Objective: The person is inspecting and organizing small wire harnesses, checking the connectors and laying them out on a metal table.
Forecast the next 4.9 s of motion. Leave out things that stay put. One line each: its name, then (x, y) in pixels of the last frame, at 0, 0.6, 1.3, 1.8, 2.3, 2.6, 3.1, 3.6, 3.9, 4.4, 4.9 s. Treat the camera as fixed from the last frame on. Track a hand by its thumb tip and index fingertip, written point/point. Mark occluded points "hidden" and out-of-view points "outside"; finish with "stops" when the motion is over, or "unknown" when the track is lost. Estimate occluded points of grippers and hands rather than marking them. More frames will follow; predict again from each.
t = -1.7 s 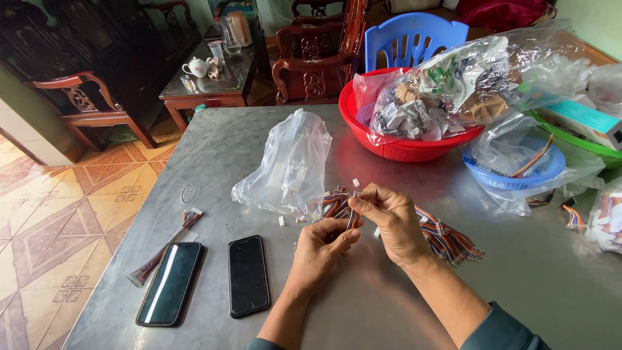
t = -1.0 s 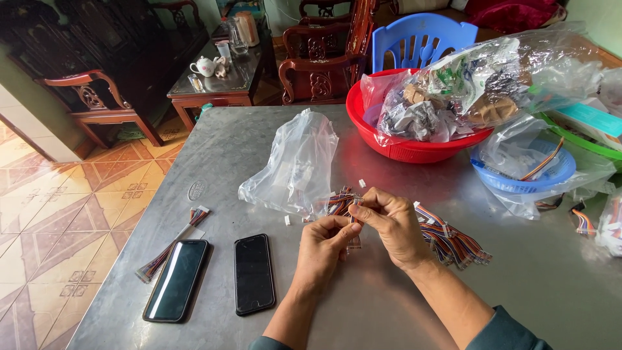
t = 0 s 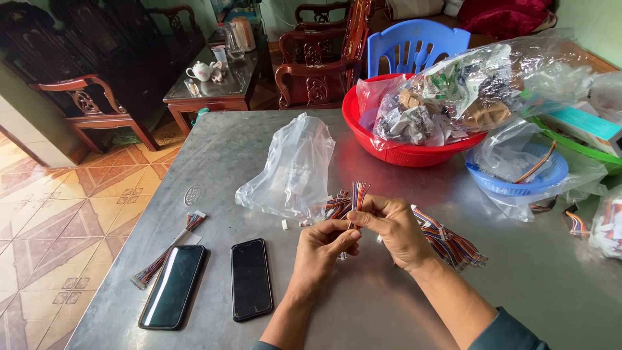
multicolored ribbon wire harness: (355, 210) (342, 212) (350, 218) (342, 213) (342, 215) (345, 215) (343, 215) (345, 216) stops
left hand: (357, 233)/(359, 230) (346, 222)/(345, 225) (350, 233)/(349, 234) (348, 225)/(345, 227) (346, 226)/(345, 227) (348, 228)/(346, 228) (348, 224)/(345, 223) (351, 228)/(349, 228) (352, 231)/(350, 229) (351, 225)/(350, 224) (348, 222)/(349, 221)
right hand: (347, 214)/(365, 228) (345, 217)/(347, 217) (360, 203)/(361, 205) (343, 220)/(345, 219) (343, 218)/(344, 219) (352, 206)/(351, 207) (344, 217)/(346, 217) (349, 213)/(349, 213) (365, 197)/(363, 196) (344, 218)/(346, 218) (345, 217)/(349, 216)

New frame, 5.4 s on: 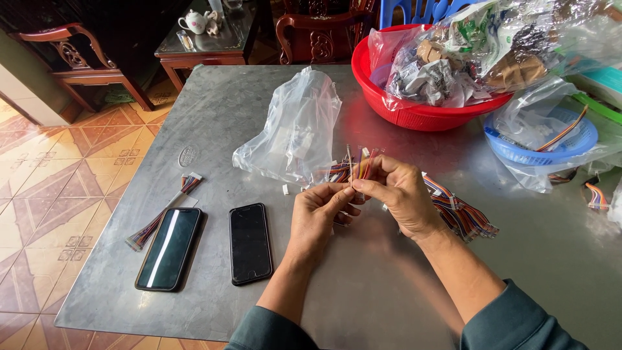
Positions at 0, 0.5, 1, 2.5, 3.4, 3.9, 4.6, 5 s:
multicolored ribbon wire harness: (360, 175) (367, 174) (378, 166) (374, 177) (373, 177) (371, 176) (367, 176) (371, 181)
left hand: (355, 188)/(358, 188) (360, 191)/(360, 190) (345, 237)/(325, 232) (340, 184)/(337, 164) (342, 184)/(341, 165) stops
right hand: (347, 182)/(350, 173) (353, 174)/(354, 173) (365, 167)/(366, 164) (352, 181)/(352, 178) (352, 180)/(352, 177) (350, 179)/(350, 179) (352, 178)/(351, 183) (350, 187)/(351, 186)

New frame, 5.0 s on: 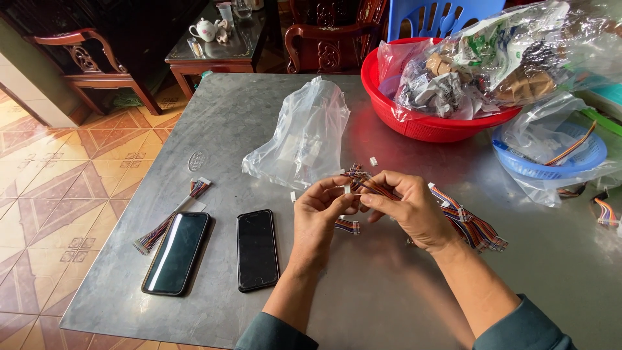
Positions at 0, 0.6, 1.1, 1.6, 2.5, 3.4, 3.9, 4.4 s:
left hand: (352, 195)/(349, 178) (352, 191)/(351, 185) (353, 190)/(354, 189) (356, 197)/(354, 177) (353, 195)/(352, 176) (354, 194)/(351, 174) (353, 194)/(351, 175) (350, 200)/(352, 181)
right hand: (359, 196)/(361, 194) (362, 194)/(361, 196) (363, 191)/(364, 190) (366, 196)/(373, 196) (365, 192)/(367, 194) (366, 191)/(366, 192) (364, 191)/(366, 194) (361, 195)/(361, 197)

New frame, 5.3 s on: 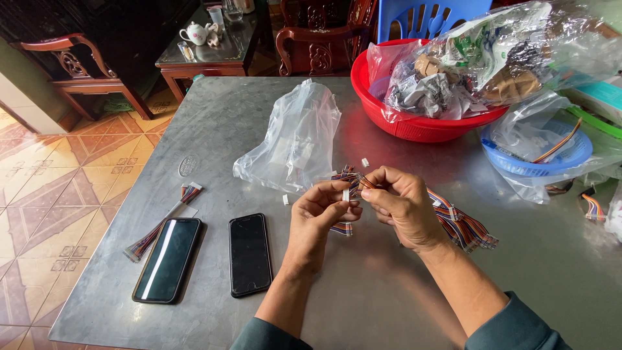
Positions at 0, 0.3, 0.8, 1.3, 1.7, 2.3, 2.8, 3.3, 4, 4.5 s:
right hand: (361, 193)/(363, 191) (362, 197)/(369, 196) (362, 197)/(368, 197) (358, 193)/(361, 195) (357, 193)/(361, 192) (355, 194)/(360, 193) (349, 196)/(355, 194) (354, 196)/(351, 197) (357, 194)/(361, 193) (359, 198)/(366, 196)

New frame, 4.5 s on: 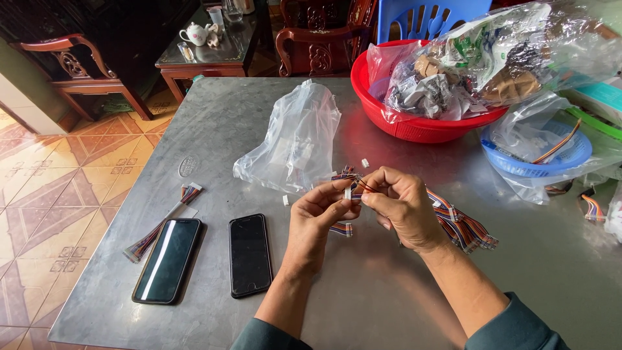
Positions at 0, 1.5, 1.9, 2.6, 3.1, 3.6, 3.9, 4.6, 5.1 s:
right hand: (360, 199)/(366, 197) (354, 193)/(358, 191) (354, 193)/(357, 192) (355, 190)/(359, 196) (356, 190)/(353, 192) (348, 195)/(350, 198) (352, 194)/(355, 194) (361, 194)/(367, 198) (360, 195)/(366, 198)

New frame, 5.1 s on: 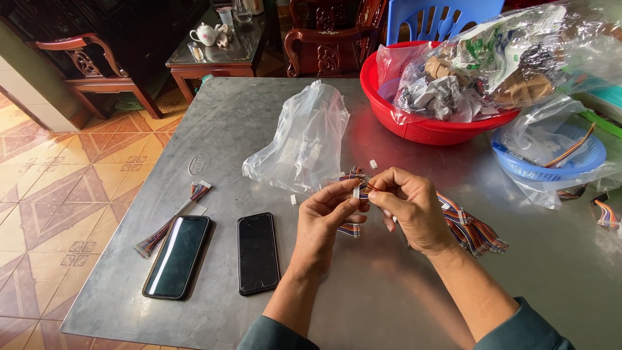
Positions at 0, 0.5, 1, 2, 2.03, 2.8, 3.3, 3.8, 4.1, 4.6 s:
left hand: (359, 199)/(357, 181) (357, 197)/(354, 179) (357, 198)/(354, 179) (355, 199)/(353, 179) (355, 199)/(353, 180) (356, 198)/(354, 180) (355, 199)/(355, 180) (348, 196)/(350, 182) (348, 193)/(349, 184) (347, 190)/(350, 187)
right hand: (369, 196)/(375, 199) (367, 194)/(372, 197) (368, 193)/(371, 196) (361, 192)/(366, 192) (363, 191)/(367, 194) (364, 192)/(368, 195) (366, 189)/(367, 198) (382, 168)/(365, 186) (374, 173)/(360, 188) (362, 189)/(361, 198)

